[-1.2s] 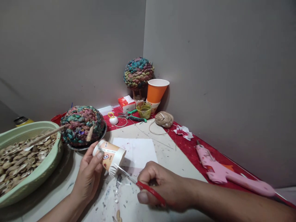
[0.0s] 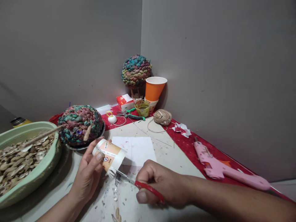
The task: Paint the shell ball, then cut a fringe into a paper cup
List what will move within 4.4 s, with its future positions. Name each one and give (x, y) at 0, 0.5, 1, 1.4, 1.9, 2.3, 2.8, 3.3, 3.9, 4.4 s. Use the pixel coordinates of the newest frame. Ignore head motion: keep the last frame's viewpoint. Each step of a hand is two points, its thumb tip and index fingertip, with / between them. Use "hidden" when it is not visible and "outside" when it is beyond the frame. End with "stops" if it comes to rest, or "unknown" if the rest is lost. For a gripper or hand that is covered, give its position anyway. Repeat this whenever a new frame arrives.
patterned paper cup with fringed rim: (110, 156) (110, 157) (110, 160) (108, 159) (104, 160) (106, 161) (107, 162) (110, 165) stops
left hand: (102, 150)/(102, 139) (104, 154)/(103, 139) (105, 156)/(103, 141) (103, 152)/(104, 140) (103, 152)/(105, 143) (107, 151)/(107, 146) (109, 151)/(108, 147) (112, 154)/(110, 148) stops
right hand: (136, 207)/(156, 200) (140, 196)/(155, 202) (141, 193)/(159, 197) (142, 211)/(161, 200) (145, 190)/(150, 192) (145, 188)/(149, 187) (144, 185)/(148, 185) (144, 191)/(150, 192) (142, 189)/(147, 188) (136, 205)/(156, 196)

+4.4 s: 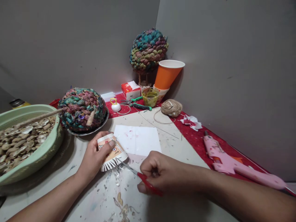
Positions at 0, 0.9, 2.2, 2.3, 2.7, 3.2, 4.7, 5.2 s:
patterned paper cup with fringed rim: (112, 152) (113, 151) (109, 144) (109, 144) (109, 145) (111, 146) (112, 147) (114, 145)
left hand: (116, 141)/(112, 136) (115, 141)/(112, 136) (106, 133)/(107, 129) (105, 133)/(106, 128) (107, 135)/(107, 128) (109, 136)/(109, 130) (108, 138)/(108, 129) (112, 139)/(113, 134)
right hand: (140, 193)/(161, 186) (143, 177)/(151, 180) (144, 196)/(162, 188) (144, 194)/(161, 185) (141, 191)/(161, 182) (141, 190)/(162, 181) (134, 194)/(159, 183) (135, 192)/(159, 184)

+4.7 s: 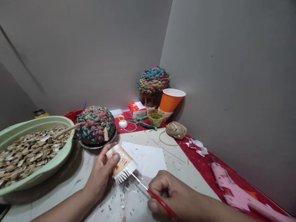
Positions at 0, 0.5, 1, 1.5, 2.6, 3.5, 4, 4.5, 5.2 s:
patterned paper cup with fringed rim: (121, 163) (124, 161) (124, 162) (119, 156) (120, 158) (122, 159) (122, 161) (122, 163) (124, 165)
left hand: (119, 153)/(118, 144) (123, 155)/(123, 149) (123, 156)/(123, 149) (116, 150)/(117, 146) (119, 152)/(118, 147) (120, 154)/(118, 145) (121, 155)/(118, 144) (120, 157)/(120, 145) (123, 158)/(120, 140)
right hand: (144, 213)/(168, 208) (145, 211)/(168, 209) (146, 215)/(171, 210) (147, 214)/(172, 208) (146, 210)/(173, 209) (153, 207)/(174, 212) (154, 210)/(176, 211) (160, 207)/(174, 213) (159, 205)/(174, 217)

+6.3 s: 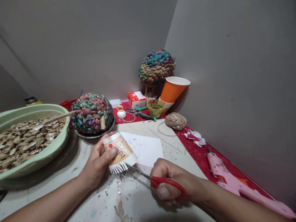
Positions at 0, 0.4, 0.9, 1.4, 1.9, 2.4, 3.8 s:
patterned paper cup with fringed rim: (120, 152) (120, 153) (121, 155) (121, 154) (118, 148) (115, 149) (125, 154)
red-handled scissors: (154, 181) (155, 179) (156, 177) (155, 179) (159, 176) (146, 186) (154, 173)
left hand: (118, 148)/(118, 135) (117, 150)/(118, 136) (118, 150)/(118, 135) (119, 149)/(118, 139) (114, 142)/(117, 138) (110, 138)/(113, 136) (128, 175)/(127, 144)
right hand: (156, 194)/(167, 204) (160, 189)/(175, 199) (163, 185)/(179, 194) (161, 187)/(174, 199) (168, 191)/(172, 201) (145, 209)/(165, 197) (152, 202)/(145, 187)

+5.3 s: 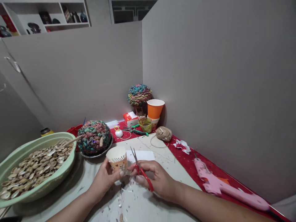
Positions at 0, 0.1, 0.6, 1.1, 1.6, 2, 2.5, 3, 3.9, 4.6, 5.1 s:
red-handled scissors: (139, 168) (140, 165) (140, 165) (137, 181) (138, 180) (139, 185) stops
left hand: (124, 170)/(119, 151) (121, 167)/(116, 149) (116, 158)/(115, 151) (113, 155)/(115, 148) (112, 156)/(114, 151) (113, 157)/(114, 150) stops
right hand: (133, 179)/(134, 180) (134, 176)/(134, 177) (137, 170)/(137, 185) (134, 191)/(140, 204) (135, 191)/(144, 203) (136, 198)/(152, 206) (136, 193)/(149, 210) (136, 195)/(150, 208) (135, 200)/(155, 199) (134, 196)/(154, 198) (133, 196)/(153, 197)

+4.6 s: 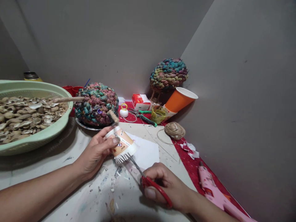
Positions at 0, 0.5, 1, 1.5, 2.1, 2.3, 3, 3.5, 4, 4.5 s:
right hand: (145, 198)/(158, 197) (143, 197)/(158, 196) (143, 195)/(159, 196) (142, 196)/(161, 195) (142, 197)/(161, 197) (142, 200)/(162, 197) (140, 211)/(160, 198) (143, 208)/(160, 199) (142, 210)/(162, 198) (144, 202)/(164, 195)

